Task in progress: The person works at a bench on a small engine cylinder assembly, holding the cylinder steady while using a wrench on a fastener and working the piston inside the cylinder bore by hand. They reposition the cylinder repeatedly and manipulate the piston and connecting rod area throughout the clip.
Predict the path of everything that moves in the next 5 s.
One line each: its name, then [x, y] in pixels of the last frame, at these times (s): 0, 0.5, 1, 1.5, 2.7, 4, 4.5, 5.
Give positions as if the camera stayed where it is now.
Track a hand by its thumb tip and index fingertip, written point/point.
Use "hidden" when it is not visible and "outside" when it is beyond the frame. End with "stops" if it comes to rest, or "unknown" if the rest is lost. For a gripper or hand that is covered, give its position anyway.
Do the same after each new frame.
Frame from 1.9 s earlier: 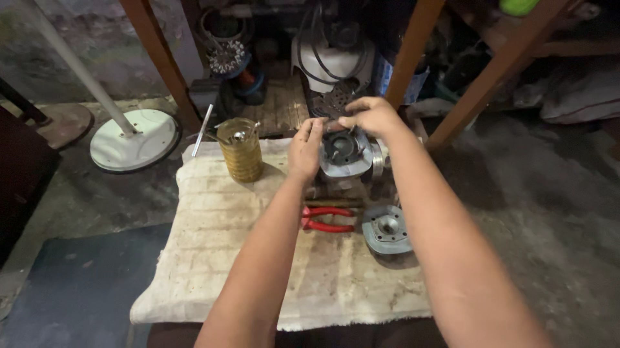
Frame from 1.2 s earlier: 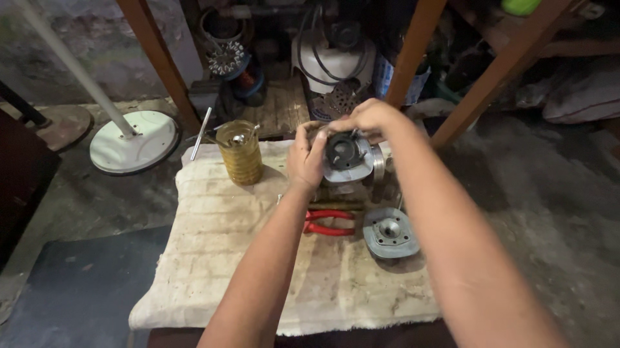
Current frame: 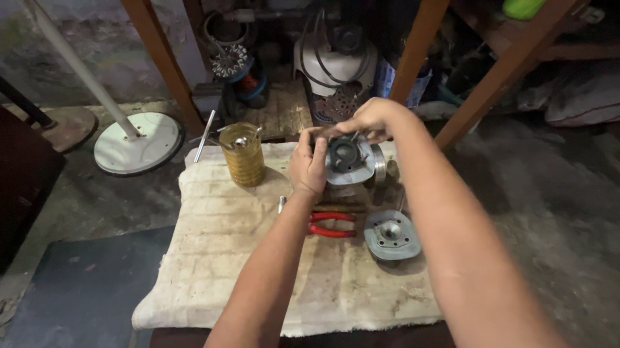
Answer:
reddish-brown sandpaper strip: [331, 131] [337, 132] [329, 130] hidden [339, 132] [327, 138] [325, 143] [337, 131]
right hand: [336, 129]/[354, 133] [346, 131]/[353, 121] [336, 132]/[336, 131] [339, 125]/[340, 130] [346, 131]/[353, 120] [338, 140]/[341, 130] [334, 147]/[343, 139] [343, 135]/[342, 126]

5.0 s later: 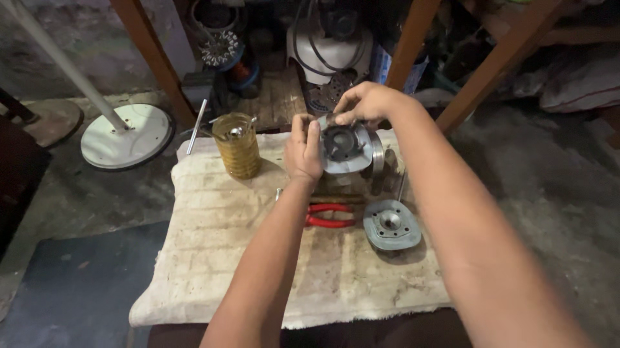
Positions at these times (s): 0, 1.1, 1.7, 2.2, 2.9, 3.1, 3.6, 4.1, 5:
reddish-brown sandpaper strip: [332, 120] [339, 123] [325, 121] [322, 120] [334, 124] [326, 125] [351, 107] [321, 124] [354, 122]
right hand: [339, 125]/[337, 115] [338, 128]/[336, 117] [326, 128]/[337, 123] [326, 125]/[335, 120] [339, 131]/[335, 122] [331, 130]/[337, 123] [353, 110]/[350, 103] [331, 130]/[330, 115] [356, 126]/[347, 116]

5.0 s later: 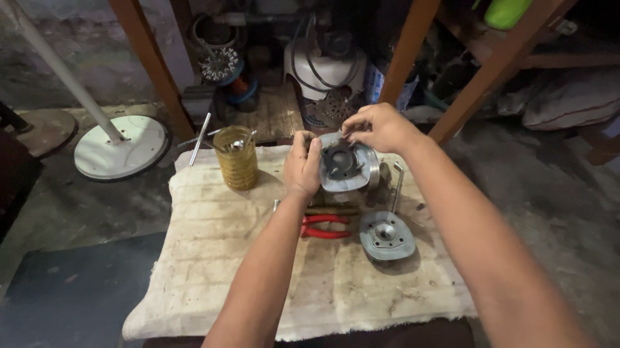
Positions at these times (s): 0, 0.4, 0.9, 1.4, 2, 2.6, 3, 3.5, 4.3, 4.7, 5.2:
small engine with finned cylinder and studs: [342, 167] [342, 168] [343, 166] [344, 170] [343, 166] [341, 162] [345, 171] [340, 162] [339, 154] [339, 152] [331, 157]
gray metal cylinder head: [387, 236] [387, 236] [387, 236] [387, 236] [387, 236] [387, 236] [387, 236] [387, 236] [384, 236] [383, 224] [366, 140]
reddish-brown sandpaper strip: [349, 136] [350, 138] [356, 139] [376, 154] [346, 137] [351, 134] [355, 133] [377, 169] [393, 211] [397, 187] [412, 142]
left hand: [317, 140]/[313, 139] [317, 139]/[312, 138] [314, 137]/[310, 136] [315, 141]/[311, 140] [313, 136]/[309, 136] [306, 132]/[304, 135] [313, 145]/[309, 143] [311, 134]/[306, 135] [311, 131]/[305, 119] [318, 135]/[319, 124] [313, 132]/[309, 120]
right hand: [350, 140]/[342, 131] [348, 142]/[345, 132] [340, 140]/[354, 137] [355, 146]/[362, 141] [344, 136]/[351, 128] [345, 136]/[358, 139] [348, 132]/[361, 138] [370, 174]/[383, 171] [382, 233]/[393, 211] [381, 218]/[391, 185] [384, 137]/[401, 133]

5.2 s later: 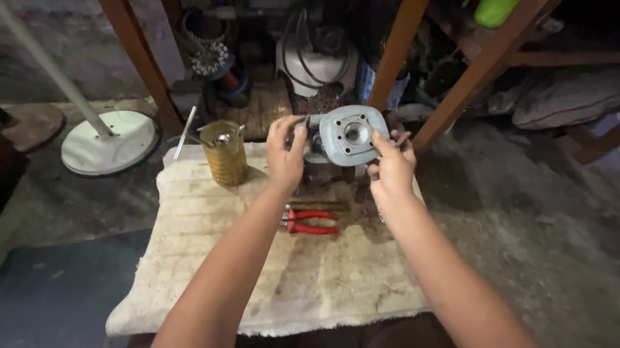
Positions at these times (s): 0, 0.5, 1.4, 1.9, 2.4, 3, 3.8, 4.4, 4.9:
small engine with finned cylinder and studs: [317, 152] [336, 170] stops
gray metal cylinder head: [355, 135] [349, 122] [345, 122] [346, 124] [345, 120] [344, 123] [340, 125] [343, 126] [334, 128]
reddish-brown sandpaper strip: [402, 139] [395, 124] [385, 118] [389, 124] [362, 123] [366, 108] [356, 112] [349, 115] [348, 113]
left hand: [304, 128]/[300, 116] [347, 165]/[322, 94] [340, 142]/[319, 100] [337, 139]/[320, 99] [334, 138]/[321, 93] [341, 155]/[322, 104] [345, 159]/[322, 101] [346, 155]/[323, 102] [340, 147]/[322, 101]
right hand: [375, 134]/[391, 130] [371, 117]/[380, 117] [358, 142]/[346, 135] [353, 147]/[356, 131] [332, 140]/[337, 138] [345, 107]/[348, 109] [336, 106]/[343, 107] [350, 110]/[353, 110] [333, 116]/[334, 112]

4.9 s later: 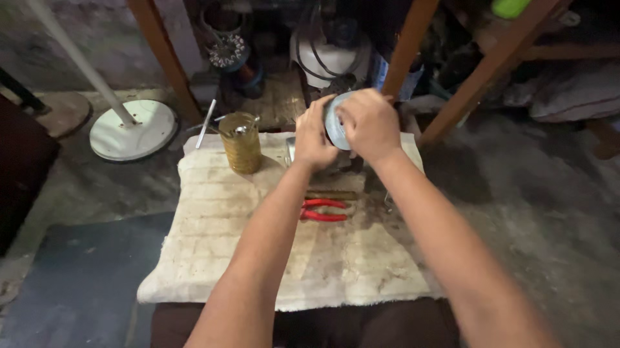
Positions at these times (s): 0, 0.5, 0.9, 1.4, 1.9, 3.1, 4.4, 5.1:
small engine with finned cylinder and studs: [344, 161] [344, 161] [344, 161] [344, 161] [344, 161] [344, 161] [343, 139] [342, 137]
gray metal cylinder head: [344, 120] [352, 118] [346, 118] [343, 121] [348, 120] [351, 117] [403, 136] [419, 214]
reddish-brown sandpaper strip: [359, 105] [358, 103] [352, 105] hidden hidden hidden [440, 115] [412, 186]
left hand: [350, 139]/[334, 93] [358, 151]/[334, 95] [353, 147]/[334, 97] [351, 136]/[336, 91] [355, 150]/[334, 98] [339, 132]/[332, 99] [351, 152]/[332, 93] [350, 151]/[329, 96]
right hand: [344, 108]/[345, 104] [361, 99]/[359, 93] [352, 99]/[356, 97] [341, 103]/[353, 104] [351, 87]/[360, 92] [338, 121]/[345, 121] [426, 120]/[426, 117] [408, 194]/[406, 181]

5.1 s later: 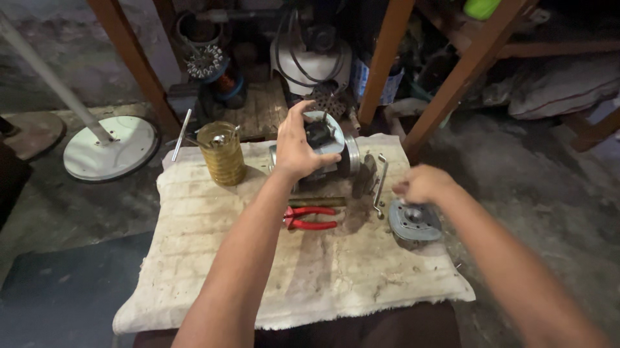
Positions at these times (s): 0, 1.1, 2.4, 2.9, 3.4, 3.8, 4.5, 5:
reddish-brown sandpaper strip: [401, 189] [341, 146] [330, 150] [342, 148] [329, 154] [327, 151] [336, 152] [337, 158]
left hand: [337, 157]/[312, 103] [329, 170]/[294, 115] stops
right hand: [398, 197]/[395, 184] [353, 151]/[342, 143] [341, 153]/[329, 145] [353, 150]/[341, 145] [342, 156]/[329, 150] [336, 153]/[324, 148] [348, 157]/[335, 149] [348, 159]/[337, 152]

